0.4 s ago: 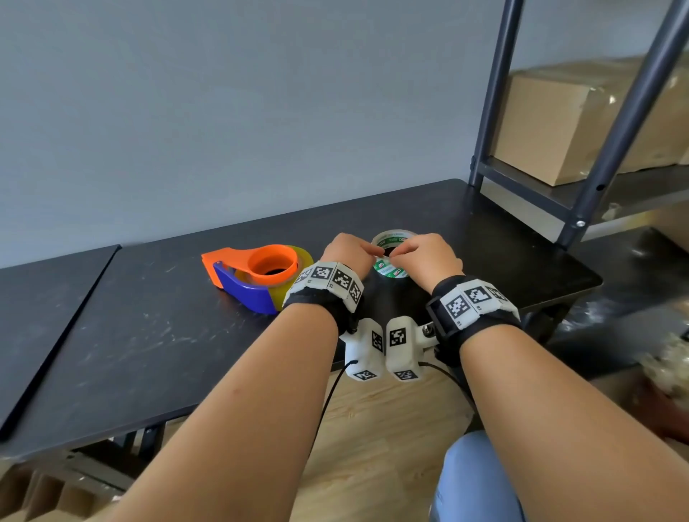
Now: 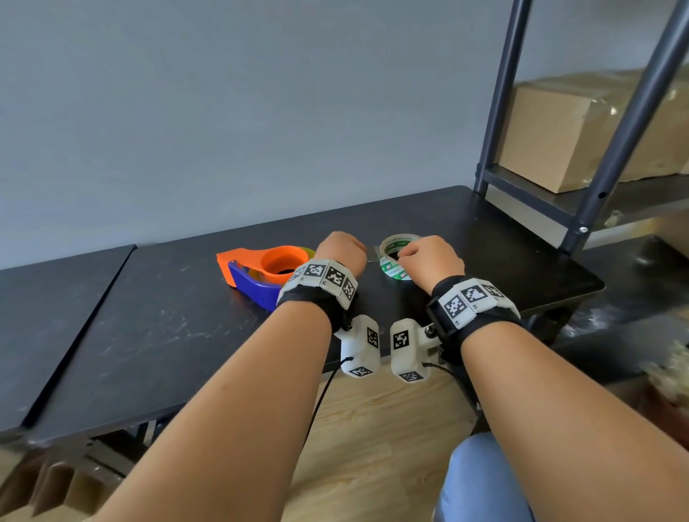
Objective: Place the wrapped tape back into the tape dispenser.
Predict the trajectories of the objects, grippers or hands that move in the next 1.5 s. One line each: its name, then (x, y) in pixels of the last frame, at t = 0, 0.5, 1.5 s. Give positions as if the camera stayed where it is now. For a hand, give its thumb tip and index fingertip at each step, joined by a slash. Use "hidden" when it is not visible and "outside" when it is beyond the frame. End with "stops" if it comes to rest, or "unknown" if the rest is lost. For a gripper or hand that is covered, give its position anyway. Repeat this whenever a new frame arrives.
left hand: (350, 253)/(361, 249) (261, 266)/(233, 257) (235, 265)/(226, 250)
right hand: (405, 257)/(396, 256) (333, 251)/(323, 251) (324, 258)/(320, 252)

